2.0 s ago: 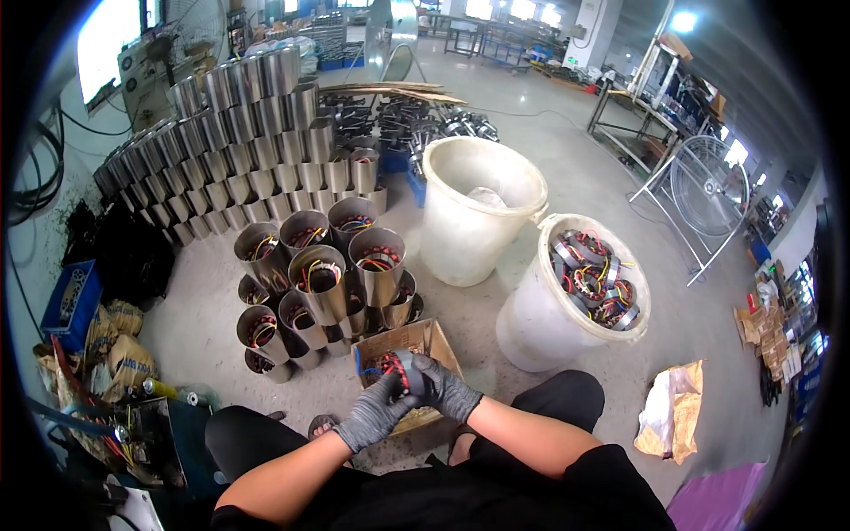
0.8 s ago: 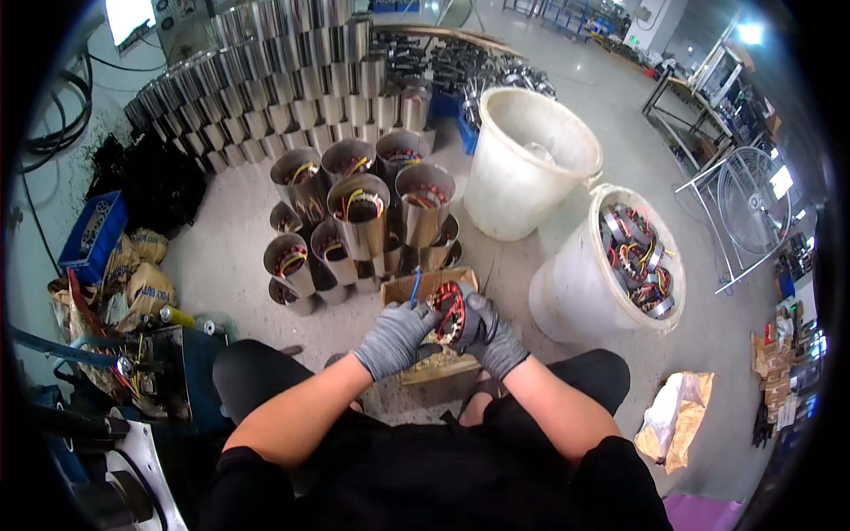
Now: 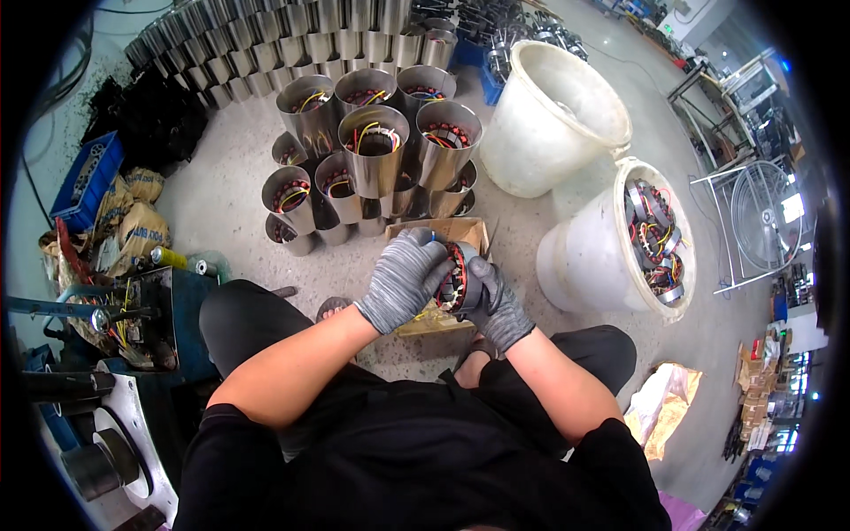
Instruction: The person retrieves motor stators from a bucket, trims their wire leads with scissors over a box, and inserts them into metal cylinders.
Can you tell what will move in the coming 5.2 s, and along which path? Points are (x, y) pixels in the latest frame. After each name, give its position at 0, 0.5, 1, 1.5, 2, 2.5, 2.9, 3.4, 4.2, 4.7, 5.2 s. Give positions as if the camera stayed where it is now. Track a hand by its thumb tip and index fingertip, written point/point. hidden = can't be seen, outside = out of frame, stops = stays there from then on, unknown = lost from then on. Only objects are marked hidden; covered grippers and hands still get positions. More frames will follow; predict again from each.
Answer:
motor stator with colored wire leads: (456, 276) (533, 227) (501, 244) (475, 256) (423, 289) (415, 284) (399, 285) (404, 290) (405, 302) (410, 300) (393, 298)
black-handled scissors: (489, 252) (574, 234) (540, 252) (518, 252) (477, 288) (471, 280) (453, 287) (453, 284) (458, 294) (472, 282) (465, 290)
left hand: (447, 264)/(440, 250) (384, 211)/(388, 211) (457, 272)/(449, 248) (423, 243)/(427, 243) (429, 242)/(435, 256) (408, 258)/(416, 259) (400, 260)/(407, 258) (415, 272)/(420, 271) (423, 295)/(416, 297) (422, 287)/(421, 290) (412, 287)/(407, 284)
right hand: (479, 259)/(447, 256) (573, 221)/(541, 214) (543, 234)/(503, 226) (520, 241)/(478, 232) (482, 261)/(464, 273) (456, 284)/(460, 267) (446, 293)/(437, 284) (448, 300)/(442, 298) (450, 310)/(441, 300) (460, 298)/(454, 292) (453, 312)/(456, 282)

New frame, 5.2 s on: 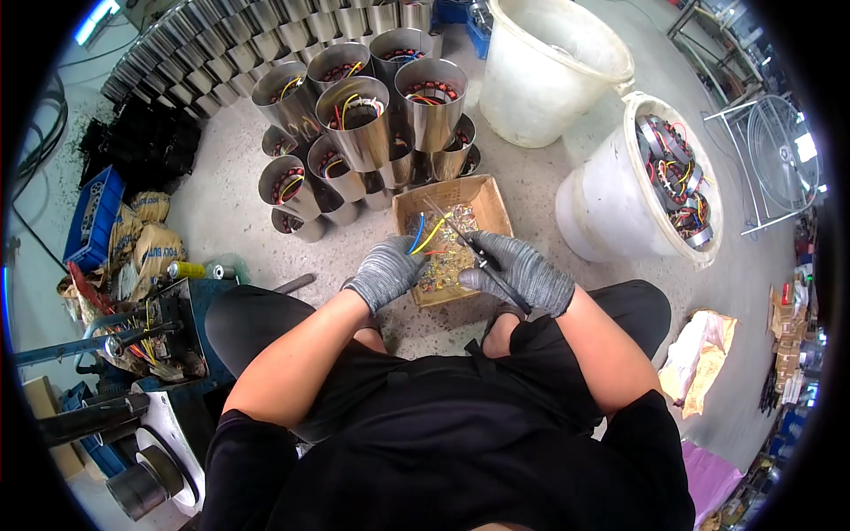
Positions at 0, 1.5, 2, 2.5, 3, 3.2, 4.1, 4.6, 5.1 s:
motor stator with colored wire leads: (406, 271) hidden hidden (385, 256) (234, 218) (244, 273) (294, 413) hidden hidden
black-handled scissors: (477, 254) (472, 278) (468, 276) (531, 161) (550, 155) (527, 170) (554, 191) (554, 201) (667, 150)
left hand: (424, 256)/(420, 254) (444, 273)/(432, 267) (436, 275)/(427, 270) (360, 207)/(364, 198) (184, 225)/(199, 212) (209, 306)/(225, 300) (272, 433)/(273, 439) (250, 392)/(252, 385) (295, 200)/(303, 186)
right hand: (465, 279)/(466, 246) (464, 300)/(457, 278) (458, 288)/(457, 294) (521, 196)/(519, 183) (552, 179)/(561, 161) (538, 205)/(543, 175) (554, 216)/(539, 188) (549, 222)/(546, 185) (644, 156)/(656, 146)

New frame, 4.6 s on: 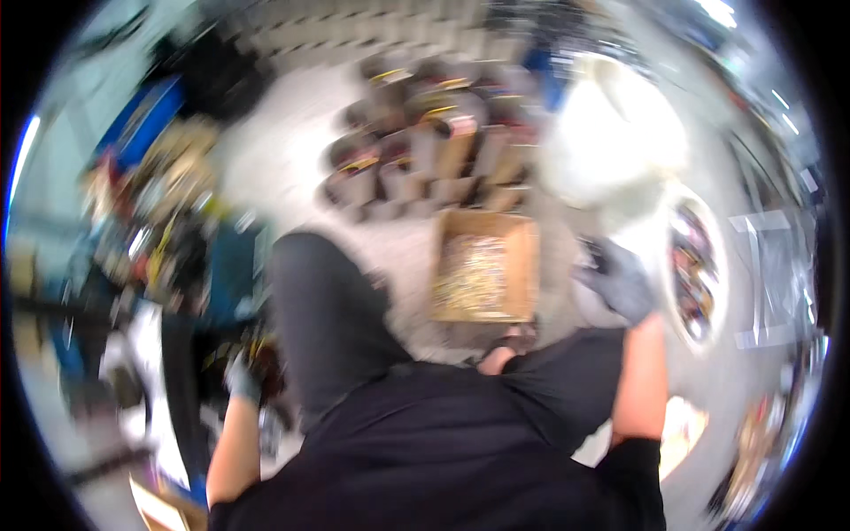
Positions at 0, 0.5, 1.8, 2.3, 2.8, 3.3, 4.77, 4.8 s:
motor stator with colored wire leads: hidden hidden (733, 280) (509, 263) (482, 233) (492, 261) (513, 264) (513, 265)
black-handled scissors: (591, 258) (695, 242) (743, 251) (553, 222) (535, 230) (506, 258) (546, 240) (547, 241)
left hand: (244, 343)/(248, 337) (397, 178)/(407, 169) (507, 258)/(511, 254) (486, 253)/(506, 229) (461, 221)/(479, 216) (488, 251)/(497, 245) (490, 250)/(486, 247) (487, 247)/(482, 253)
right hand: (582, 274)/(588, 242) (675, 242)/(687, 237) (726, 255)/(734, 250) (540, 233)/(536, 228) (527, 232)/(515, 231) (498, 253)/(483, 247) (540, 253)/(544, 241) (542, 252)/(545, 239)

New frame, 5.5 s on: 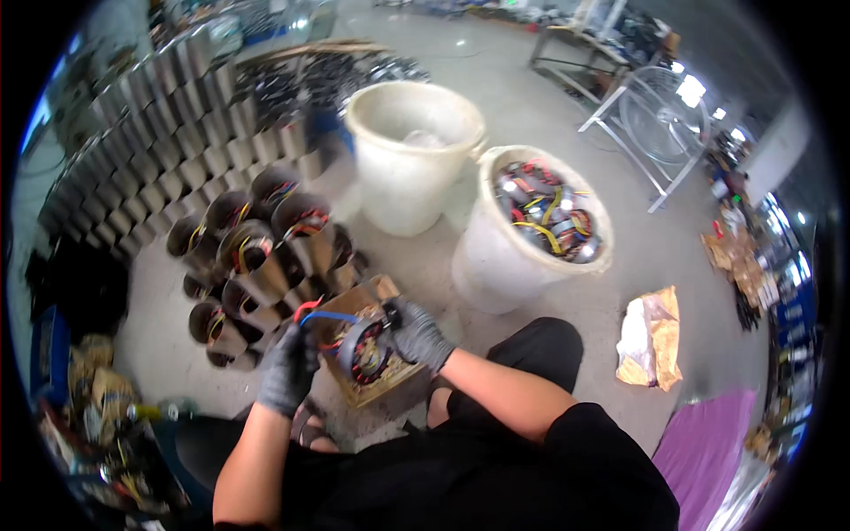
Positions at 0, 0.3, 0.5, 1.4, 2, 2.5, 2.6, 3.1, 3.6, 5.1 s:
motor stator with colored wire leads: (367, 352) (366, 353) (366, 355) (384, 344) (395, 307) (374, 335) (374, 333) (373, 350) (319, 362) (336, 362)
black-handled scissors: (386, 313) (391, 316) (390, 311) (411, 300) (420, 295) (405, 309) (407, 308) (400, 318) (395, 325) (375, 353)
left hand: (294, 322)/(307, 323) (299, 322)/(317, 317) (302, 325)/(317, 319) (297, 320)/(312, 320) (266, 316)/(284, 318) (339, 329)/(365, 333) (330, 324)/(355, 323) (294, 316)/(313, 312) (316, 339)/(323, 338) (323, 344)/(327, 340)
right hand: (382, 324)/(378, 315) (380, 342)/(380, 318) (377, 341)/(380, 315) (396, 316)/(394, 299) (401, 315)/(403, 297) (388, 329)/(391, 308) (389, 330)/(392, 309) (382, 337)/(386, 317) (382, 345)/(382, 334) (367, 366)/(362, 367)

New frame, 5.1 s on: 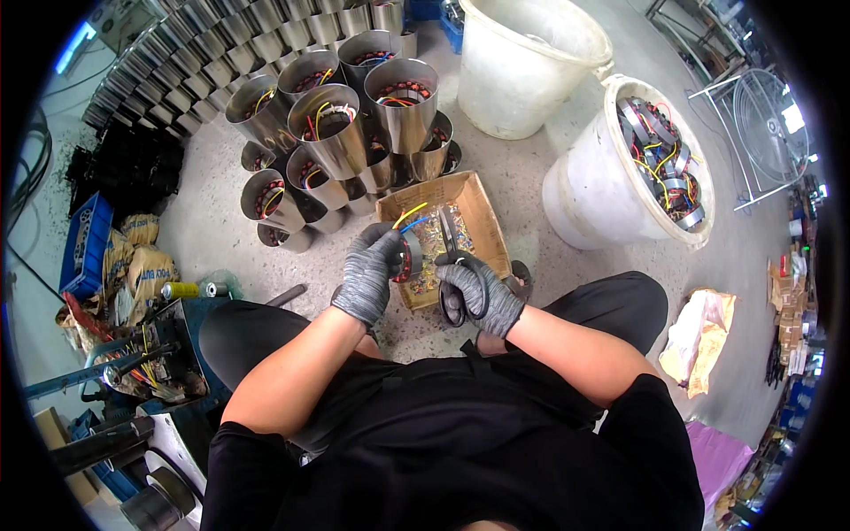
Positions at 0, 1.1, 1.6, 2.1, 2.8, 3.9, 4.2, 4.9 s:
motor stator with colored wire leads: (405, 258) (400, 275) (404, 272) (403, 276) (406, 281) (275, 413) (279, 416) hidden
black-handled scissors: (453, 256) (456, 261) (446, 275) (452, 278) (453, 265) (555, 153) (575, 127) (690, 151)
left hand: (395, 234)/(400, 231) (413, 256)/(411, 256) (410, 253)/(412, 254) (405, 254)/(410, 249) (412, 257)/(410, 250) (242, 387)/(244, 387) (242, 395)/(243, 393) (180, 300)/(190, 286)
right hand: (441, 269)/(434, 270) (445, 284)/(439, 272) (446, 271)/(434, 275) (447, 268)/(430, 273) (445, 278)/(439, 281) (552, 150)/(531, 145) (573, 123)/(555, 116) (664, 142)/(678, 143)

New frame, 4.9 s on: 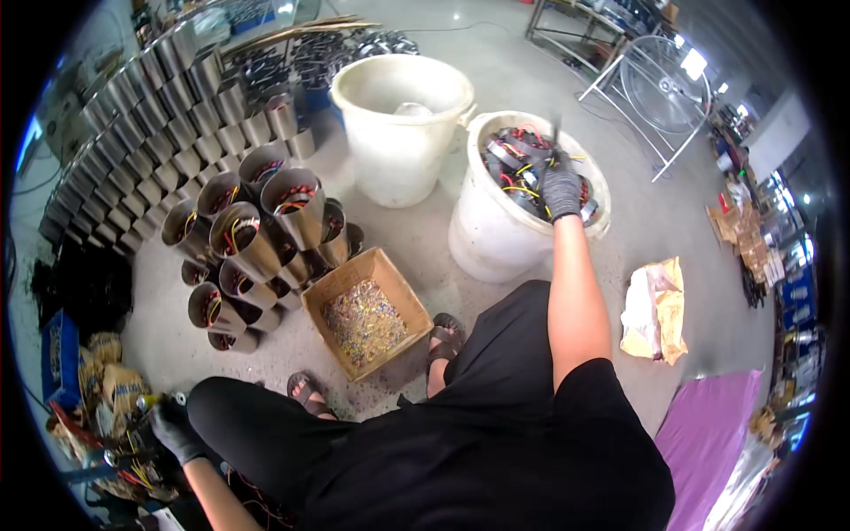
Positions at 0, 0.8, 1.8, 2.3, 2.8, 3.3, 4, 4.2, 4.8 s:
motor stator with colored wire leads: hidden (494, 174) (323, 293) (333, 293) (342, 292) (347, 298) (371, 269) (369, 262) (346, 289)
black-handled scissors: (554, 154) (487, 150) (362, 250) (350, 274) (364, 278) (371, 286) (392, 266) (398, 256) (378, 275)
left hand: (152, 410)/(158, 397) (311, 294)/(318, 297) (302, 310)/(315, 279) (307, 317)/(313, 295) (337, 320)/(329, 295) (353, 332)/(351, 318) (337, 325)/(336, 311) (338, 321)/(334, 298) (324, 309)/(344, 315)
right hand: (525, 158)/(541, 153) (482, 159)/(487, 158) (339, 271)/(335, 263) (338, 292)/(334, 286) (348, 288)/(348, 307) (356, 292)/(354, 308) (383, 268)/(372, 279) (388, 262)/(379, 269) (358, 290)/(353, 279)

